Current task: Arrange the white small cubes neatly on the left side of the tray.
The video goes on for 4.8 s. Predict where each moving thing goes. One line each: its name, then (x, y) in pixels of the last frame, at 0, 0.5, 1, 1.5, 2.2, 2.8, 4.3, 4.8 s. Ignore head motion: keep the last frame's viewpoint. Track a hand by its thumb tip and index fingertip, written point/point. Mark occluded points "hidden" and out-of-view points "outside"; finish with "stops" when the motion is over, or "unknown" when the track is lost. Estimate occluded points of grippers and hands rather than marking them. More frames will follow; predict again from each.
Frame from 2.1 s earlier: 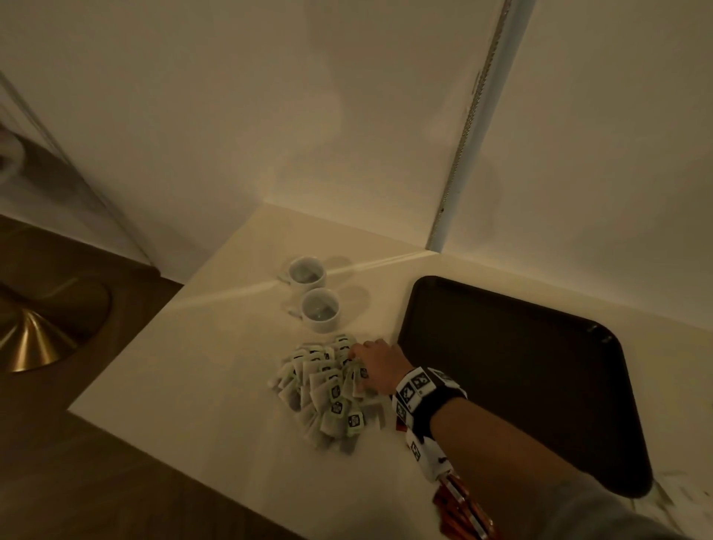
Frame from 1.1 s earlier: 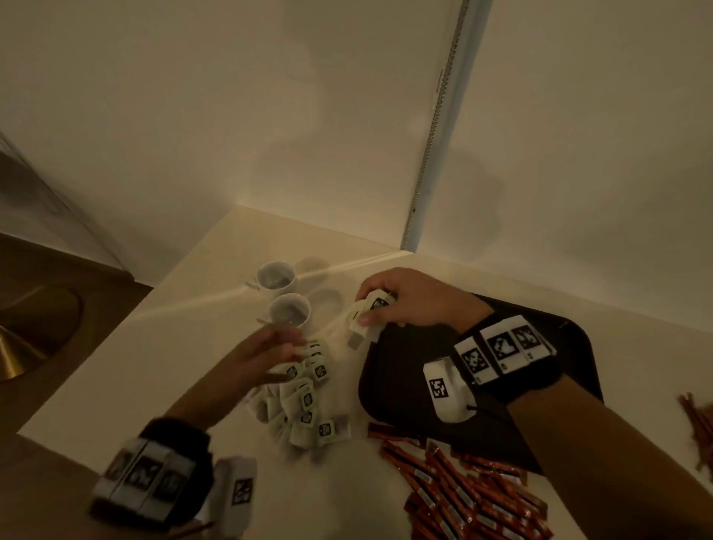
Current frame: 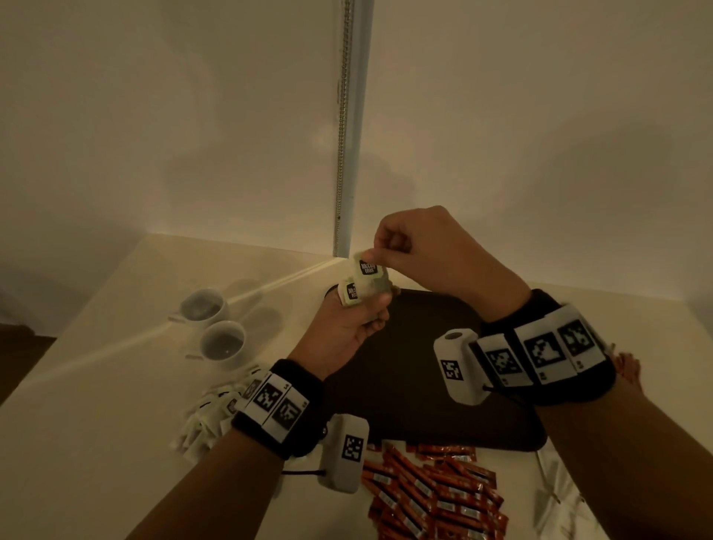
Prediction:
white tea bag with dark label: (371, 274) (379, 274) (367, 269) (359, 279) (340, 304) (342, 287) hidden hidden
white tea bag with dark label: (350, 293) (351, 295) (342, 294) (333, 298) (278, 307) (272, 306) (314, 247) (315, 252)
left hand: (388, 297)/(388, 282) (385, 287)/(386, 278) (375, 290)/(377, 277) (363, 289)/(364, 275) (264, 287)/(287, 284) (247, 282)/(287, 287) (329, 261)/(336, 253) (324, 262)/(331, 254)
right hand: (361, 252)/(375, 255) (371, 249)/(381, 263) (366, 248)/(373, 242) (369, 262)/(364, 260) (347, 297)/(346, 296) (352, 278)/(349, 279) (312, 224)/(328, 234) (311, 229)/(320, 239)

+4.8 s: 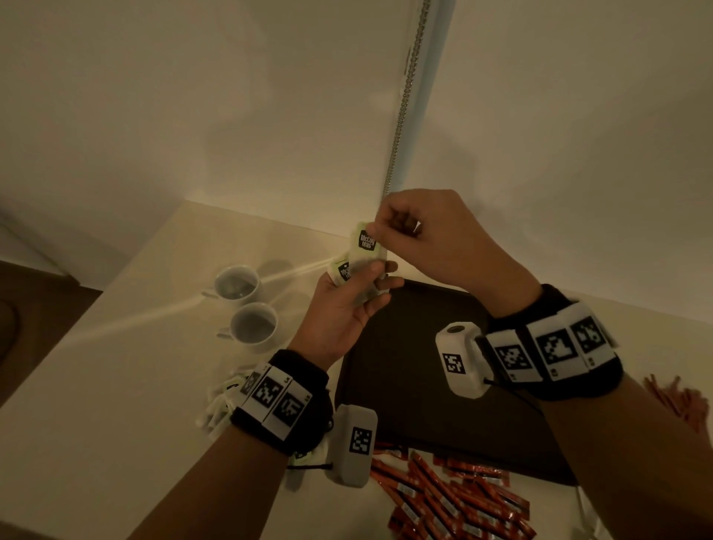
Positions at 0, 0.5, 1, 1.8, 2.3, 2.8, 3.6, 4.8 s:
white tea bag with dark label: (367, 248) (380, 246) (400, 298) (399, 287) stops
white tea bag with dark label: (343, 272) (345, 275) (323, 282) (326, 286) (350, 251) (357, 245) (366, 241) (418, 291)
left hand: (376, 261)/(384, 251) (364, 261)/(374, 253) (299, 252)/(345, 259) (294, 253)/(351, 266) (365, 256)/(364, 243) (382, 256)/(382, 246) (371, 258)/(368, 240) (162, 477)/(181, 468)
right hand: (367, 223)/(376, 235) (388, 224)/(387, 223) (406, 287)/(405, 286) (403, 267)/(405, 265) (344, 235)/(346, 235) (345, 211)/(351, 217) (369, 212)/(372, 218) (424, 280)/(424, 279)

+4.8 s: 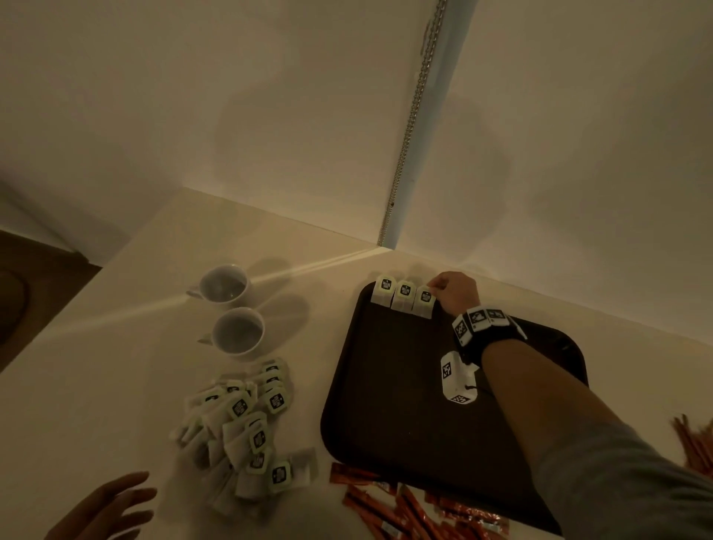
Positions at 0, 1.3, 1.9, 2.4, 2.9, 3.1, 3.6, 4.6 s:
white tea bag with dark label: hidden (290, 372) (311, 364) (374, 291) (361, 279) (384, 301) (372, 286) (359, 270)
white tea bag with dark label: hidden hidden hidden (307, 323) (334, 313) (336, 315) (336, 312) (324, 302)
left hand: (127, 494)/(149, 484) (153, 455)/(173, 448) (320, 330)/(347, 348) (349, 310)/(342, 314) (383, 311)/(386, 285) (383, 314)/(378, 296) (379, 308)/(382, 295) (369, 293)/(366, 282)
right hand: (432, 289)/(432, 287) (297, 373)/(295, 359) (316, 338)/(309, 318) (377, 285)/(367, 276) (350, 261)/(383, 267) (364, 275)/(392, 282) (351, 263)/(383, 270) (363, 249)/(364, 244)

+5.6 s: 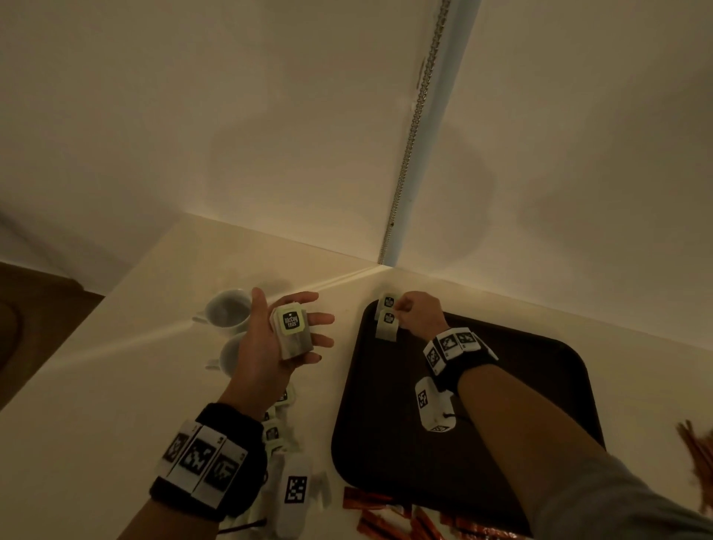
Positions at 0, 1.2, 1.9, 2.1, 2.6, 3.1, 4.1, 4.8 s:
white tea bag with dark label: (292, 330) (332, 284) (335, 283) (334, 278) (346, 280) (343, 269) (350, 271) (407, 334)
white tea bag with dark label: hidden (309, 303) (312, 308) (311, 305) (316, 303) (306, 299) (322, 305) (296, 318)
left hand: (260, 286)/(320, 301) (339, 291)/(346, 283) (346, 298)/(350, 290) (346, 293)/(347, 287) (358, 298)/(351, 282) (344, 287)/(341, 274) (355, 292)/(358, 284) (261, 275)/(328, 296)
right hand: (395, 313)/(395, 311) (331, 261)/(331, 258) (324, 236)/(344, 256) (330, 256)/(354, 264) (346, 266)/(349, 257) (348, 251)/(343, 241) (356, 248)/(360, 246) (415, 323)/(416, 319)

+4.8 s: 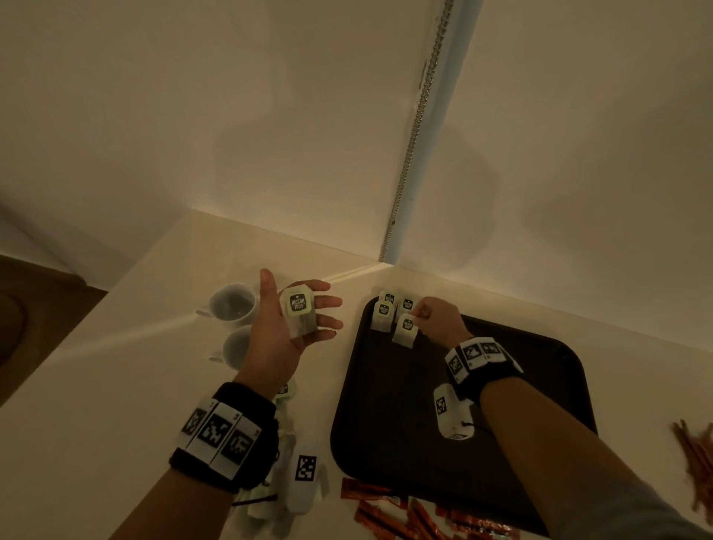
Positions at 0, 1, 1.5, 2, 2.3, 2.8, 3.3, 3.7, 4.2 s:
white tea bag with dark label: (299, 311) (335, 299) (350, 273) (350, 276) (355, 276) (366, 261) (375, 261) (431, 318) (425, 328)
left hand: (266, 269)/(330, 290) (290, 250)/(363, 259) (378, 290)/(382, 269) (372, 284)/(384, 270) (377, 284)/(385, 276) (378, 284)/(380, 268) (371, 282)/(379, 266) (293, 368)/(305, 358) (176, 482)/(193, 481)
right hand: (415, 320)/(416, 317) (335, 274)/(339, 272) (335, 238)/(343, 238) (340, 237)/(343, 237) (346, 238)/(349, 238) (372, 226)/(374, 228) (385, 236)/(384, 233) (438, 303)/(432, 299) (434, 319)/(435, 316)

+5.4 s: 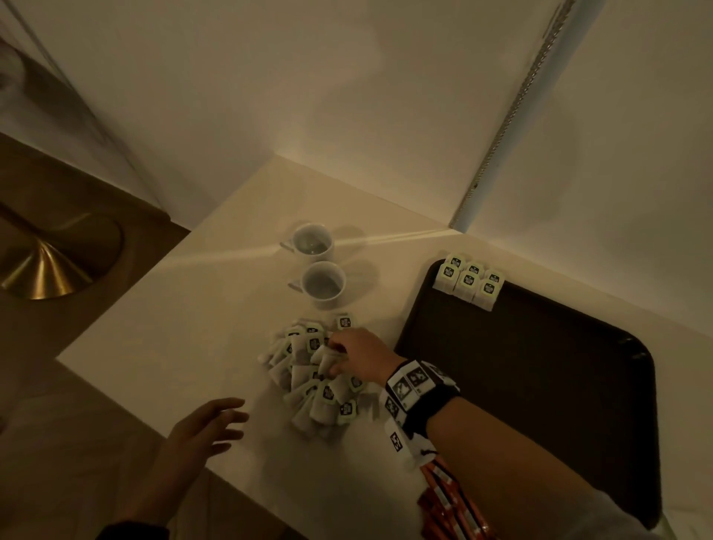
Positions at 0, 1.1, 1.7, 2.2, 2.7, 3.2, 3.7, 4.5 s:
white tea bag with dark label: hidden (359, 388) (382, 288) (435, 233) (454, 224) (457, 232) (454, 227) (450, 298)
small stack of white tea bags: (331, 361) (311, 323) (359, 294) (406, 262) (420, 261) (414, 257) (415, 257) (376, 257)
left hand: (229, 413)/(244, 408) (320, 294)/(333, 298) (391, 299)/(392, 291) (443, 257)/(440, 247) (454, 251)/(463, 244) (455, 249)/(450, 239) (453, 247)/(452, 238) (356, 216)/(406, 234)
right hand: (328, 370)/(330, 349) (358, 383)/(358, 370) (379, 268)/(375, 248) (433, 206)/(447, 211) (447, 201)/(472, 216) (451, 212)/(448, 211) (441, 211)/(449, 204) (457, 285)/(453, 278)

